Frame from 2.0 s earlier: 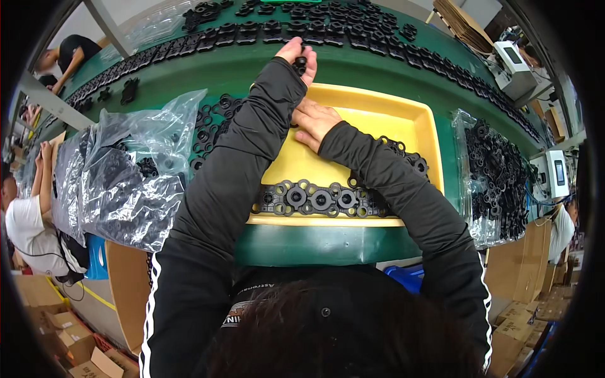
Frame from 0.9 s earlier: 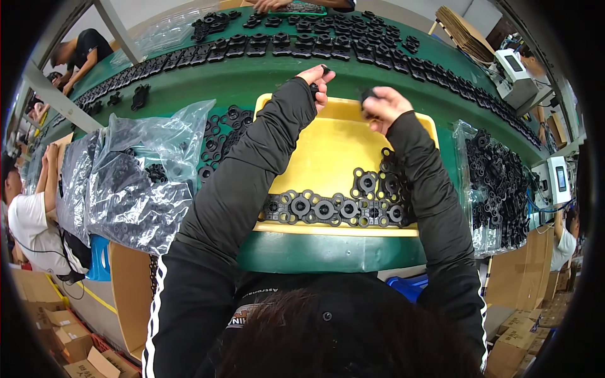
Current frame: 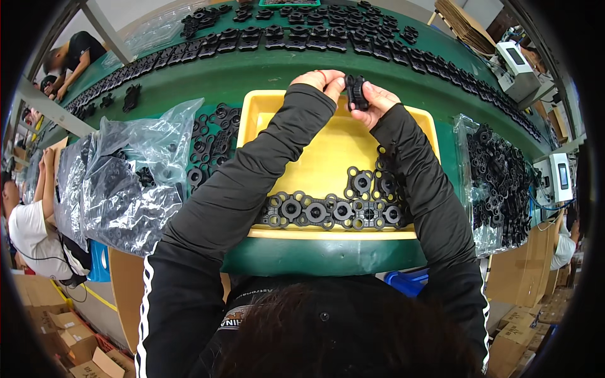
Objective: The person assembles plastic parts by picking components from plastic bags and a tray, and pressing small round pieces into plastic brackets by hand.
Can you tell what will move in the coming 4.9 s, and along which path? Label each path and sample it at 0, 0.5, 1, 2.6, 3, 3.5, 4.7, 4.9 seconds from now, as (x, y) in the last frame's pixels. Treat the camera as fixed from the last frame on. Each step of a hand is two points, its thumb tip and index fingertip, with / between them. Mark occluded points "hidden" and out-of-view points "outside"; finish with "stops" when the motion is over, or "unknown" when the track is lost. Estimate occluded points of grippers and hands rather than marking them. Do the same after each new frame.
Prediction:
black plastic bracket: (355, 93) (355, 93) (363, 86) (360, 92) (361, 96) (357, 98) (371, 92) (377, 94)
right hand: (364, 89)/(351, 88) (362, 90)/(354, 87) (372, 80)/(360, 80) (369, 86)/(360, 84) (368, 92)/(365, 88) (359, 100)/(364, 89) (379, 82)/(373, 86) (380, 80)/(370, 85)

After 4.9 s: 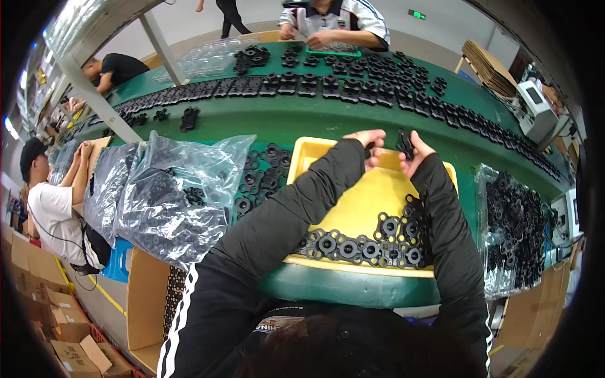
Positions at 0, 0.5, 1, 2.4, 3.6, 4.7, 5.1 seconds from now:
black plastic bracket: (406, 146) (399, 143) (394, 144) (386, 146) (402, 139) (393, 144) (388, 146)
handful of small black round pieces: (369, 150) (361, 141) (367, 137) hidden (367, 154) (364, 142) (362, 138)
left hand: (373, 137)/(378, 135) (367, 131)/(372, 130) (367, 128)/(370, 123) (372, 139)/(371, 130) (373, 143)/(374, 137) (383, 137)/(383, 133) (376, 138)/(376, 129)
right hand: (408, 133)/(399, 137) (407, 135)/(399, 135) (403, 138)/(393, 131) (388, 146)/(388, 137) (410, 132)/(403, 130) (401, 141)/(395, 132) (391, 146)/(390, 135)

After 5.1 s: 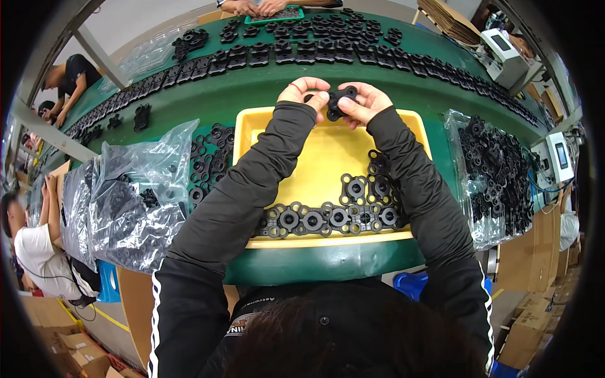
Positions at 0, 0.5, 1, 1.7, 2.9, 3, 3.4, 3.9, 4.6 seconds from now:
black plastic bracket: (378, 163) (378, 163) (376, 161) (364, 124) (341, 108) (339, 107) (343, 105) (350, 100) (345, 102)
handful of small black round pieces: (309, 98) hidden hidden (323, 93) (324, 91) (325, 90) (327, 83) hidden hidden
left hand: (324, 96)/(323, 87) (307, 82)/(310, 82) (310, 85)/(314, 84) (317, 91)/(320, 84) (318, 96)/(321, 88) (320, 96)/(322, 86) (319, 87)/(323, 79) (330, 92)/(331, 86) (323, 99)/(319, 88)
right hand: (343, 101)/(341, 91) (489, 108)/(473, 103) (373, 168)/(374, 145) (357, 111)/(352, 114) (347, 100)/(335, 101) (345, 100)/(334, 102) (348, 99)/(337, 102) (357, 95)/(344, 95) (347, 100)/(343, 93)

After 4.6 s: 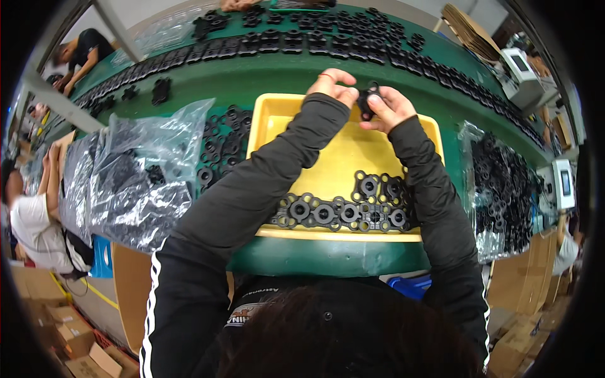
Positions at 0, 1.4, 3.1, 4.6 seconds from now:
black plastic bracket: (369, 100) (390, 95) hidden (380, 98)
handful of small black round pieces: hidden hidden (144, 137) (340, 99)
left hand: (351, 94)/(348, 82) (141, 132)/(122, 135) (131, 141)/(135, 138) (340, 86)/(347, 81)
right hand: (374, 99)/(370, 91) (394, 87)/(389, 89) unknown

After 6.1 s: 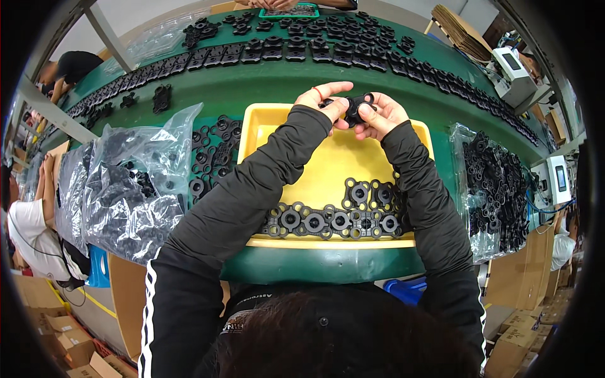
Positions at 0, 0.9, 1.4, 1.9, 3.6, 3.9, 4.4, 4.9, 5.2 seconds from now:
black plastic bracket: (355, 111) (361, 108) (362, 111) (356, 114) (370, 103) (357, 110) (364, 109) (361, 109) (458, 101)
handful of small black round pieces: (326, 104) (323, 111) (327, 101) (324, 103) (320, 108) (324, 114) (328, 103) (319, 106) (314, 108)
left hand: (343, 104)/(346, 91) (332, 97)/(334, 89) (345, 103)/(344, 96) (343, 101)/(341, 95) (327, 90)/(330, 82) (331, 97)/(337, 88) (350, 99)/(349, 95) (343, 97)/(344, 91) (323, 85)/(331, 88)
right hand: (364, 107)/(363, 102) (368, 102)/(360, 98) (371, 105)/(360, 101) (363, 109)/(357, 104) (378, 97)/(371, 89) (365, 107)/(358, 95) (373, 107)/(365, 93) (361, 111)/(361, 96) (461, 98)/(449, 93)

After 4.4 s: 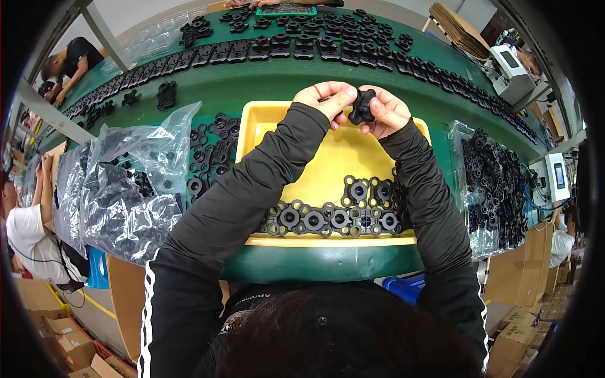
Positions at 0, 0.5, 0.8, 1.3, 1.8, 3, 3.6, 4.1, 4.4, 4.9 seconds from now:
black plastic bracket: (362, 106) (359, 106) (456, 98) hidden hidden hidden hidden hidden hidden hidden
handful of small black round pieces: (326, 100) (317, 104) (312, 106) (323, 110) (317, 108) (317, 101) (319, 106) (320, 109) (323, 108) (323, 116)
black plastic bracket: (356, 190) (356, 190) (356, 190) (356, 190) (333, 169) hidden hidden hidden hidden hidden
black plastic bracket: (382, 190) (382, 190) (382, 190) (382, 190) (357, 151) hidden hidden hidden hidden hidden
black plastic bracket: (339, 218) (339, 218) (339, 218) (339, 218) (328, 209) hidden hidden hidden hidden hidden
black plastic bracket: (364, 221) (364, 221) (364, 221) (364, 221) (345, 192) hidden hidden hidden hidden hidden
black plastic bracket: (389, 220) (389, 220) (389, 220) (389, 220) (368, 178) hidden hidden hidden hidden hidden
black plastic bracket: hidden hidden hidden hidden hidden hidden hidden (353, 142) (360, 135) (373, 91)
left hand: (348, 96)/(347, 92) (341, 94)/(342, 88) (321, 82)/(329, 86) (328, 92)/(336, 95) (322, 92)/(327, 89) (322, 94)/(326, 93) (330, 111)/(331, 102) (322, 103)/(320, 89) (330, 94)/(333, 83) (330, 94)/(332, 92)
right hand: (371, 104)/(363, 90) (359, 108)/(359, 93) (459, 96)/(447, 91) (410, 184)/(406, 158) (389, 186)/(392, 159) (367, 165)/(351, 138) (382, 158)/(382, 146) (369, 160)/(360, 145) (363, 134)/(361, 118) (385, 88)/(368, 87)

